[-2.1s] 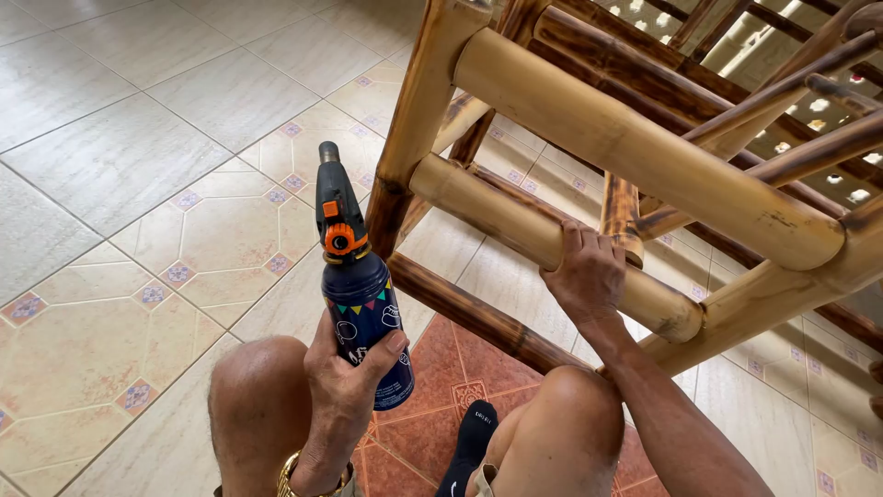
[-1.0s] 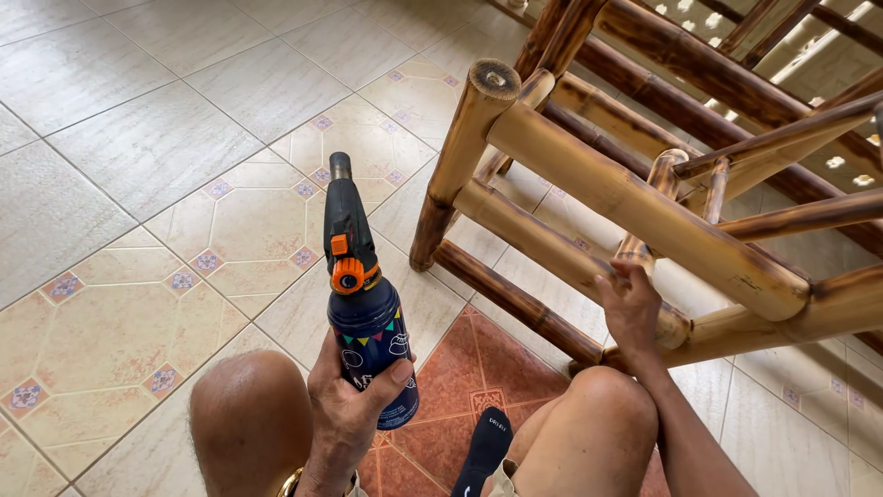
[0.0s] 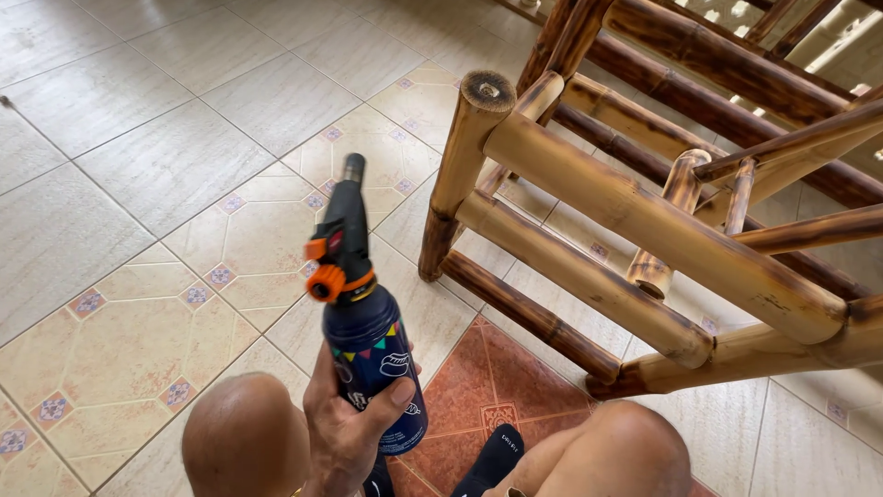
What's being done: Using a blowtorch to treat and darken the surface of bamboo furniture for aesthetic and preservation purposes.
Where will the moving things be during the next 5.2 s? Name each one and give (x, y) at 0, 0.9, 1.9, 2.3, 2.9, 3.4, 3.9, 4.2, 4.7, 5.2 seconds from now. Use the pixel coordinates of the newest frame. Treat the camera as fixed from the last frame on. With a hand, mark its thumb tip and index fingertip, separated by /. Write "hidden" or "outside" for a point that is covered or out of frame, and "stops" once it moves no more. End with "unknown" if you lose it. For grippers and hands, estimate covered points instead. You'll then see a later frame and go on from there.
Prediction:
blue gas blowtorch with black and orange head: (362, 318) (407, 273) (392, 274) (403, 270) (404, 268) (411, 267) (419, 269) (423, 272) (432, 275) (437, 279)
left hand: (410, 381)/(376, 327) (435, 319)/(421, 283) (403, 323)/(377, 277) (413, 294)/(384, 278) (411, 295)/(383, 281) (411, 298)/(387, 283) (420, 300)/(397, 282) (427, 301)/(399, 288) (433, 300)/(406, 287) (438, 305)/(411, 292)
right hand: (585, 349)/(580, 355) (646, 393)/(619, 403) (386, 311)/(385, 287) (404, 275)/(397, 270) (411, 273)/(399, 265) (419, 275)/(404, 272) (426, 279)/(411, 275) (429, 279)/(412, 276) (437, 277)/(422, 273) (445, 284)/(428, 280)

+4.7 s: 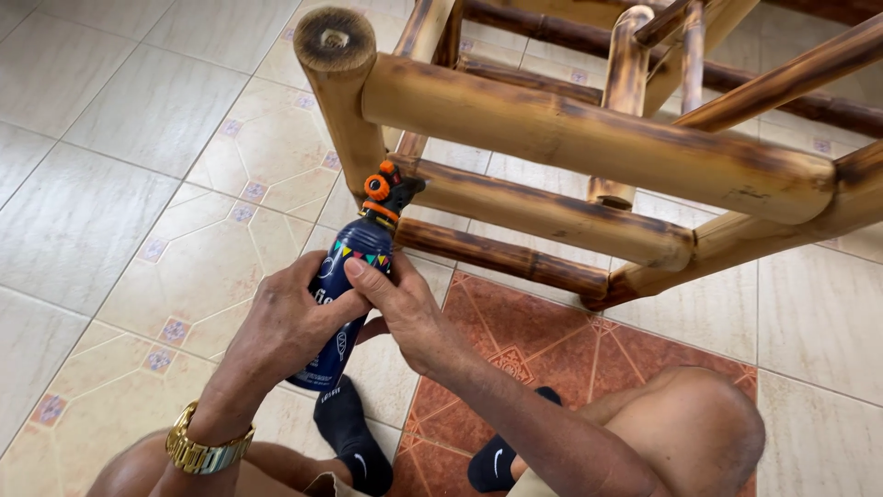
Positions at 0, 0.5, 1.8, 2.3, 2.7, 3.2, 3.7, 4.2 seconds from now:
blue gas blowtorch with black and orange head: (360, 260) (369, 261) (391, 259) (401, 258) (411, 259) (422, 262) (430, 263) (442, 264)
left hand: (368, 289)/(340, 282) (378, 292)/(350, 284) (398, 293)/(369, 276) (403, 295)/(379, 274) (415, 299)/(389, 278) (423, 301)/(395, 282) (431, 304)/(401, 281) (442, 305)/(413, 280)
right hand: (361, 265)/(355, 258) (373, 269)/(365, 262) (393, 269)/(384, 261) (403, 270)/(393, 263) (414, 273)/(403, 263) (423, 273)/(413, 263) (432, 278)/(420, 266) (445, 280)/(431, 264)

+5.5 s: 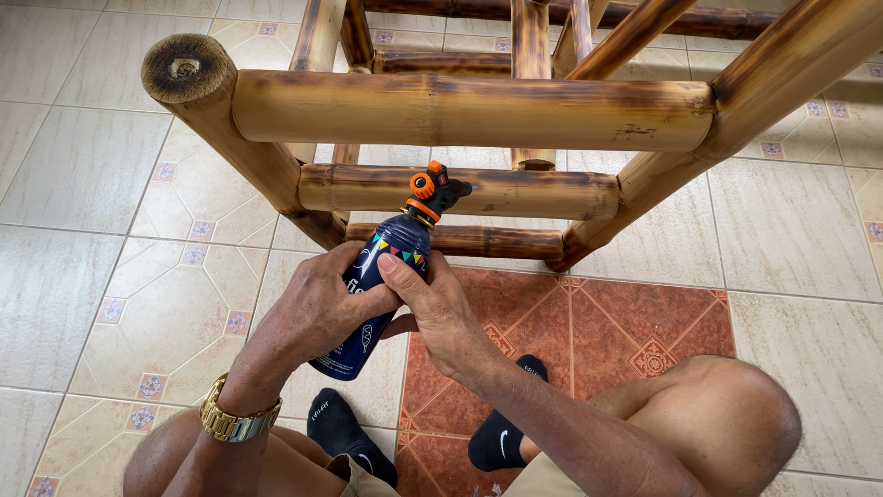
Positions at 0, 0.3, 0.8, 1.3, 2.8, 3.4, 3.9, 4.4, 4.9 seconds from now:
blue gas blowtorch with black and orange head: (397, 250) (405, 250) (415, 247) (428, 244) (482, 243) (499, 242) (511, 244) (527, 246) (515, 284)
left hand: (400, 290)/(376, 267) (408, 289)/(382, 264) (419, 287)/(392, 266) (431, 285)/(407, 260) (480, 285)/(454, 252) (499, 284)/(470, 245) (510, 287)/(479, 253) (528, 291)/(498, 257) (522, 339)/(487, 291)
right hand: (395, 265)/(390, 258) (402, 264)/(397, 259) (414, 261)/(408, 257) (427, 260)/(419, 254) (480, 259)/(469, 249) (500, 259)/(485, 248) (513, 261)/(496, 251) (531, 266)/(511, 252) (506, 301)/(490, 284)

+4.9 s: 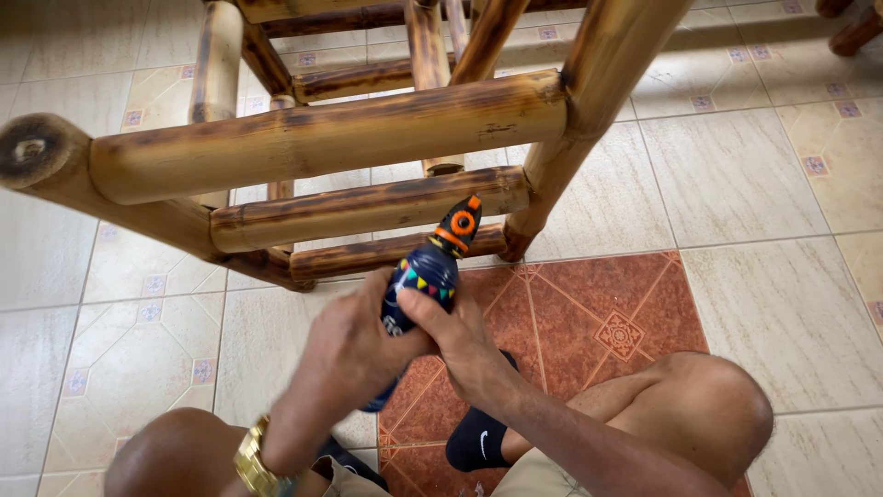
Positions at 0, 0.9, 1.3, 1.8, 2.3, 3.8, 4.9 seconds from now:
blue gas blowtorch with black and orange head: (426, 280) (542, 319) (552, 312) (539, 322) (526, 323) (488, 325) (464, 324)
left hand: (437, 333)/(403, 292) (541, 382)/(498, 329) (554, 370)/(509, 317) (549, 383)/(497, 325) (534, 385)/(483, 329) (504, 391)/(452, 334) (478, 390)/(428, 337)
right hand: (411, 299)/(409, 284) (517, 340)/(525, 318) (532, 330)/(537, 323) (521, 343)/(529, 328) (506, 346)/(516, 326) (470, 352)/(481, 335) (447, 353)/(461, 334)

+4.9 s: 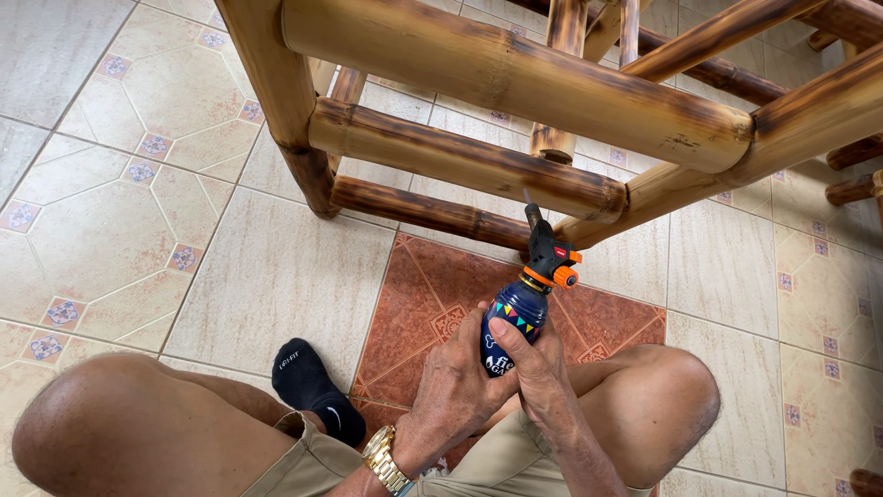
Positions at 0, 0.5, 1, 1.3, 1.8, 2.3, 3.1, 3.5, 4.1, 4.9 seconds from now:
blue gas blowtorch with black and orange head: (521, 304) (509, 301) (498, 298) (490, 295) (481, 290) (476, 286) (459, 280) (451, 276) (435, 276) (419, 271)
left hand: (524, 369)/(480, 303) (508, 369)/(467, 301) (497, 365)/(457, 299) (489, 359)/(448, 296) (478, 355)/(441, 293) (474, 353)/(435, 291) (462, 344)/(421, 286) (452, 342)/(414, 283) (437, 340)/(399, 284) (425, 334)/(384, 280)
right hand: (501, 325)/(502, 312) (489, 322)/(492, 306) (477, 320)/(483, 306) (469, 317)/(477, 306) (460, 312)/(469, 298) (455, 311)/(466, 293) (435, 305)/(445, 296) (430, 302)/(433, 297) (414, 302)/(426, 285) (399, 298)/(415, 279)

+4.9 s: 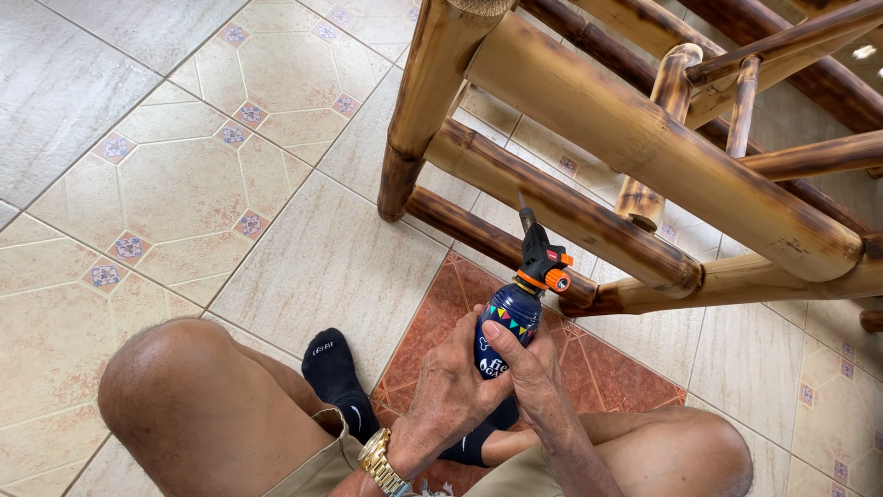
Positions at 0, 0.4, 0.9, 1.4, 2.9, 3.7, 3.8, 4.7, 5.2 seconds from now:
blue gas blowtorch with black and orange head: (515, 306) (509, 302) (501, 299) (494, 295) (476, 285) (464, 279) (463, 278) (448, 264) (451, 272)
left hand: (517, 369)/(478, 306) (511, 365)/(473, 303) (508, 361)/(468, 301) (502, 357)/(461, 298) (487, 347)/(441, 289) (475, 337)/(435, 284) (472, 338)/(435, 284) (461, 322)/(421, 269) (458, 329)/(423, 280)
right hand: (493, 328)/(497, 311) (488, 324)/(492, 307) (480, 321)/(487, 302) (474, 318)/(480, 298) (453, 308)/(460, 289) (440, 301)/(452, 281) (439, 302)/(451, 279) (428, 289)/(439, 275) (429, 297)/(438, 277)

